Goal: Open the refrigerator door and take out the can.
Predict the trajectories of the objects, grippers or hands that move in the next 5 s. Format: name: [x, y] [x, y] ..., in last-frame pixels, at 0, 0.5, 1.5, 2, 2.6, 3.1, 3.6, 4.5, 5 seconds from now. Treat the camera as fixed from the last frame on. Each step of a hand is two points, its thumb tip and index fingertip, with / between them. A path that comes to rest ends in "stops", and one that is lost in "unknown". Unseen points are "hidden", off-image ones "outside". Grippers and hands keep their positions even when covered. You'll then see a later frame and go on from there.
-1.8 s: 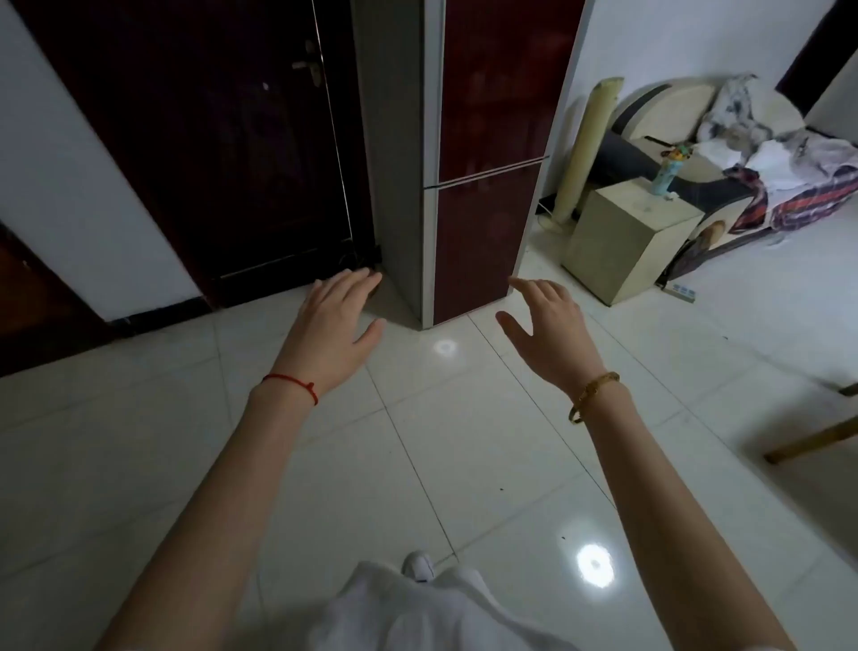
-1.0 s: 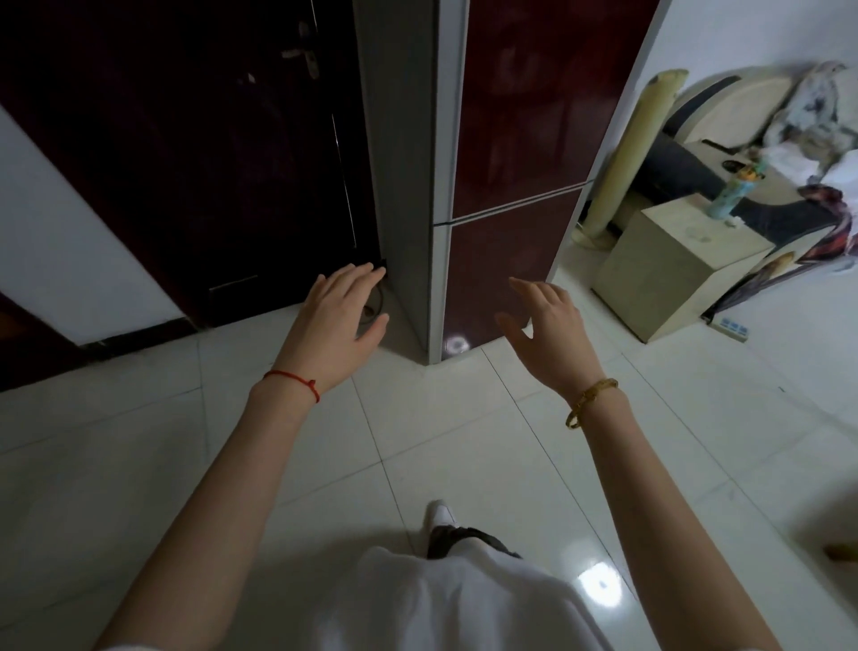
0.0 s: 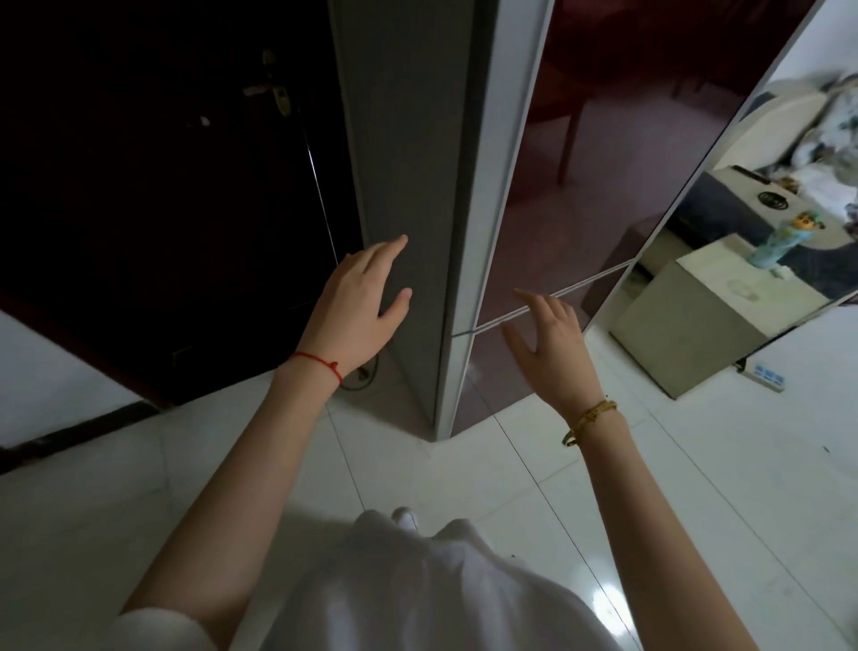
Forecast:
dark red upper refrigerator door: [623, 134] [623, 134] [625, 127] [732, 188] outside outside outside [841, 104] [801, 90]
left hand: [410, 286]/[401, 232] [447, 211]/[449, 168] [483, 227]/[504, 200] [581, 259]/[614, 231] [709, 259]/[750, 178] outside outside outside outside
right hand: [507, 325]/[518, 293] [478, 282]/[509, 247] [484, 248]/[550, 223] [612, 305]/[670, 284] [813, 365]/outside outside outside outside outside

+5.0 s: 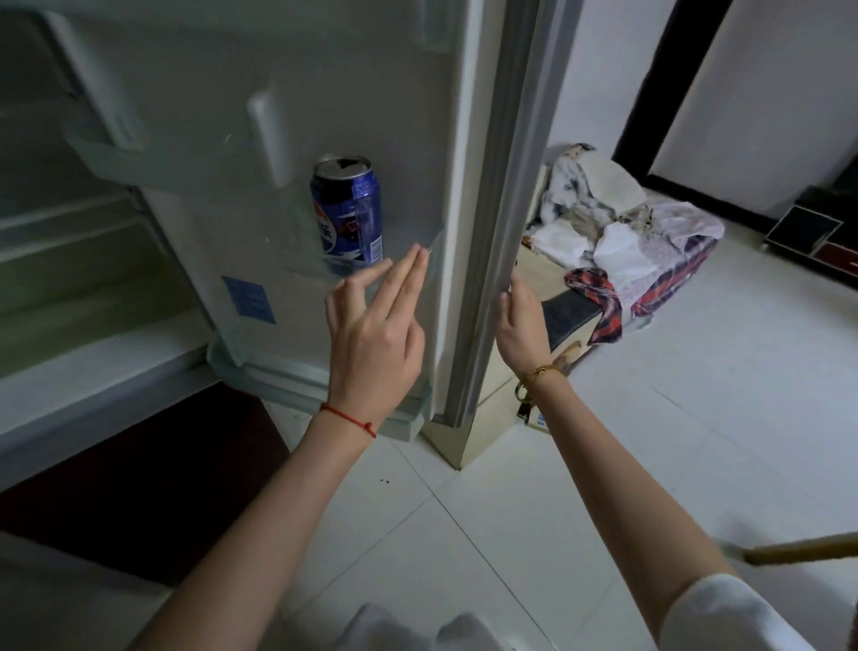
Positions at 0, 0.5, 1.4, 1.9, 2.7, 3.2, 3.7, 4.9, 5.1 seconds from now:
dark red upper refrigerator door: [315, 188] [338, 157] [351, 131] [356, 133] [393, 217] [299, 320] outside outside outside
blue soda can: [347, 215] [347, 215] [354, 195] [366, 187] [325, 332] [178, 495] outside outside outside
left hand: [406, 312]/[417, 250] [432, 272]/[434, 230] [410, 188]/[350, 158] [441, 181]/[370, 139] [420, 351]/[342, 294] [223, 594]/[109, 506] outside outside outside
right hand: [504, 294]/[502, 282] [506, 262]/[501, 257] [511, 248]/[498, 251] [512, 254]/[495, 262] [494, 332]/[480, 320] [402, 440]/[404, 401] [134, 597]/[178, 489] outside outside

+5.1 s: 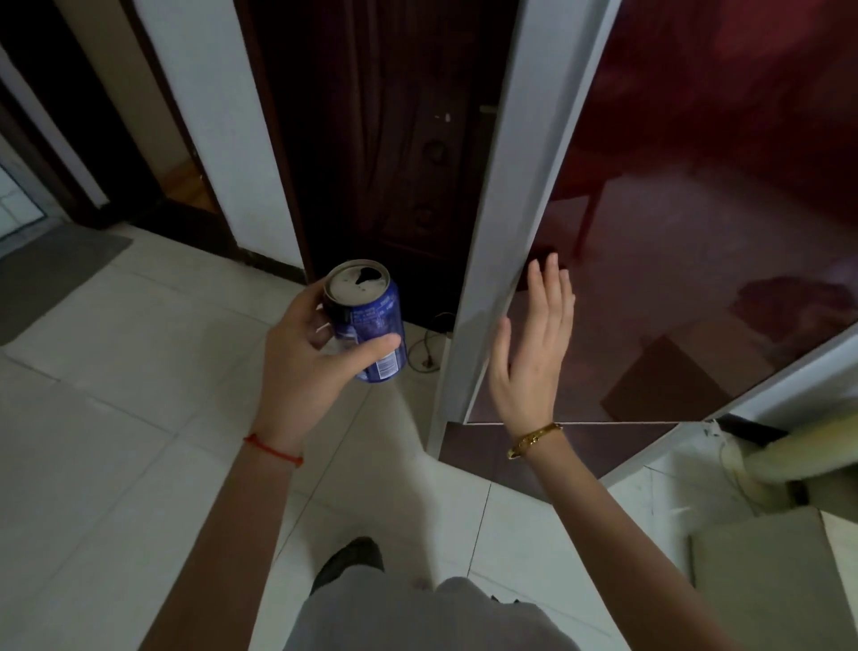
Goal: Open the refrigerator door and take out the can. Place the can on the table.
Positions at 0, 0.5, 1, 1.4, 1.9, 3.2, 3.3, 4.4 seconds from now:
dark red upper refrigerator door: [684, 201] [609, 153] [583, 143] [583, 143] [583, 143] hidden hidden hidden
blue soda can: [366, 321] [362, 221] [376, 208] [414, 223] [487, 304] hidden hidden hidden
left hand: [392, 341]/[359, 285] [379, 243]/[357, 189] [384, 232]/[380, 178] [414, 246]/[422, 195] [476, 328]/[508, 280] unknown
right hand: [514, 314]/[541, 268] [496, 247]/[517, 199] [491, 221]/[514, 178] [480, 261]/[473, 257] [502, 359]/[483, 350] unknown

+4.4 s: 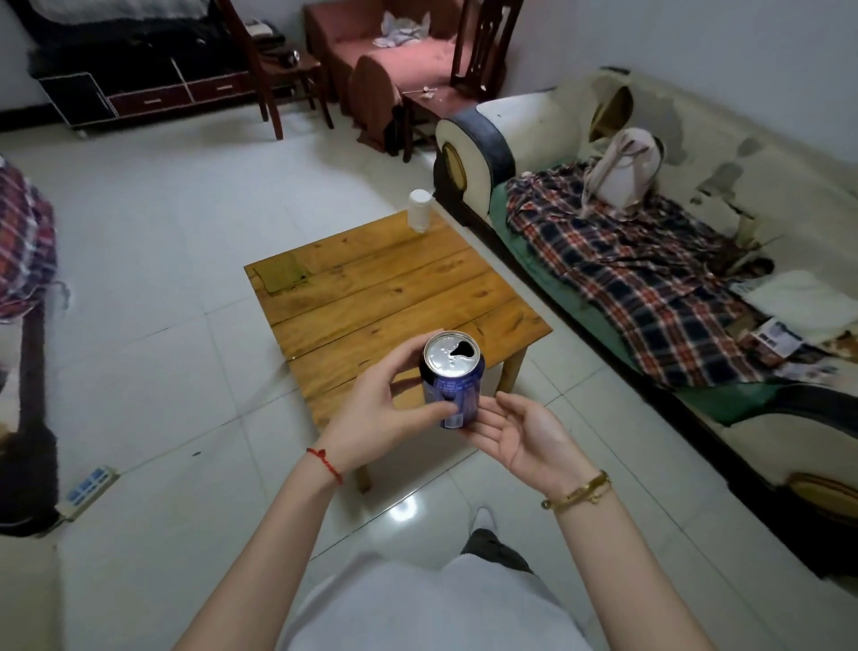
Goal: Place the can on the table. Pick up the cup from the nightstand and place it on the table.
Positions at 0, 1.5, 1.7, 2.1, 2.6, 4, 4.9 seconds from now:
blue soda can: [452, 378] [445, 216] [444, 228] [446, 260] [449, 285] [452, 300] [452, 300]
left hand: [456, 407]/[445, 335] [452, 228]/[431, 205] [450, 240]/[433, 216] [455, 269]/[436, 253] [459, 292]/[440, 278] [447, 300]/[427, 288] [368, 493]/[321, 504]
right hand: [490, 399]/[457, 404] [454, 230]/[447, 238] [453, 242]/[448, 249] [458, 271]/[452, 271] [461, 298]/[456, 299] [486, 267]/[477, 257] [379, 380]/[351, 366]

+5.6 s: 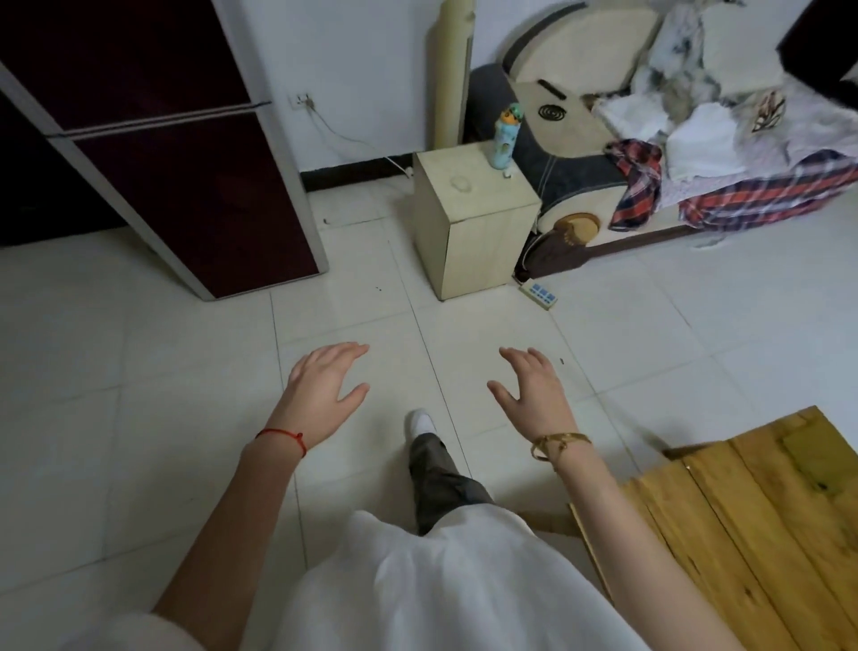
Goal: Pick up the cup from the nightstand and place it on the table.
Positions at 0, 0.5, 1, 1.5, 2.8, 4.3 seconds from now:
clear plastic cup: [461, 184] [461, 184] [461, 184] [461, 184] [461, 184] [476, 136]
left hand: [365, 382]/[365, 344] [341, 203]/[340, 179] [328, 122]/[331, 102] [330, 50]/[341, 37] [446, 100]/[460, 99] [467, 120]/[482, 114]
right hand: [492, 380]/[504, 348] [442, 213]/[451, 196] [410, 142]/[421, 130] [391, 95]/[410, 89] [484, 140]/[484, 148] [477, 138]/[472, 142]

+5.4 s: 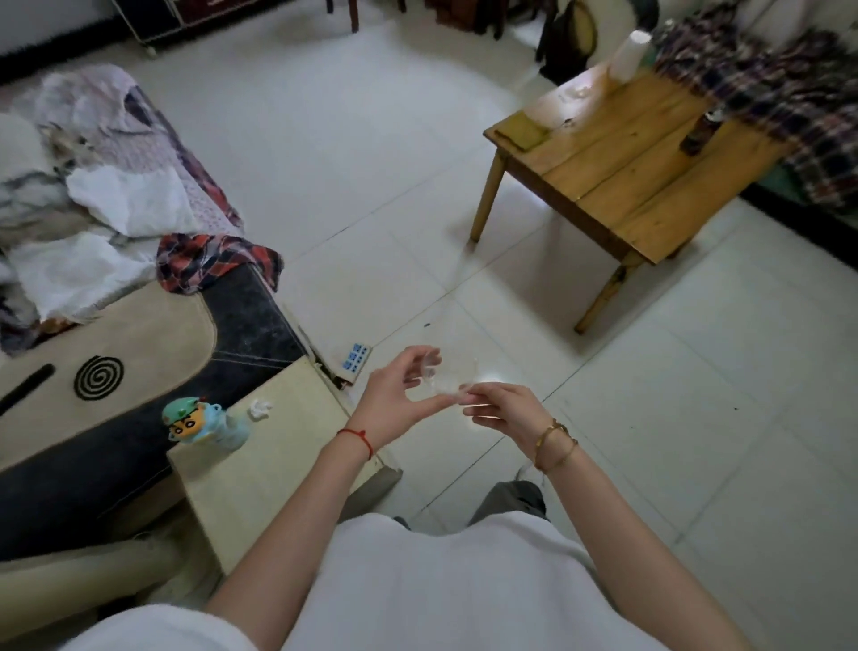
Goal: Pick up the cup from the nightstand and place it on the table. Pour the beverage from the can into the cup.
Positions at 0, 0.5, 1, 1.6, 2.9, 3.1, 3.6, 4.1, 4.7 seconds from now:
blue soda can: [701, 132] [701, 132] [701, 132] [701, 132] [701, 132] [701, 132] [701, 132] [703, 131] [753, 67]
clear plastic cup: [449, 376] [678, 292] [775, 232] [845, 122] [831, 54] [794, 60] [739, 90] [706, 132] [736, 83]
left hand: [462, 399]/[440, 352] [712, 307]/[695, 269] [815, 233]/[803, 202] outside outside/[833, 34] [842, 42]/[801, 36] [778, 76]/[746, 69] [737, 117]/[709, 114] [774, 68]/[743, 63]
right hand: [477, 389]/[462, 392] [711, 312]/[690, 318] [806, 255]/[785, 250] outside/[846, 141] [830, 74]/[815, 84] [805, 79]/[803, 82] [742, 110]/[742, 113] [702, 133]/[709, 131] [759, 71]/[751, 63]

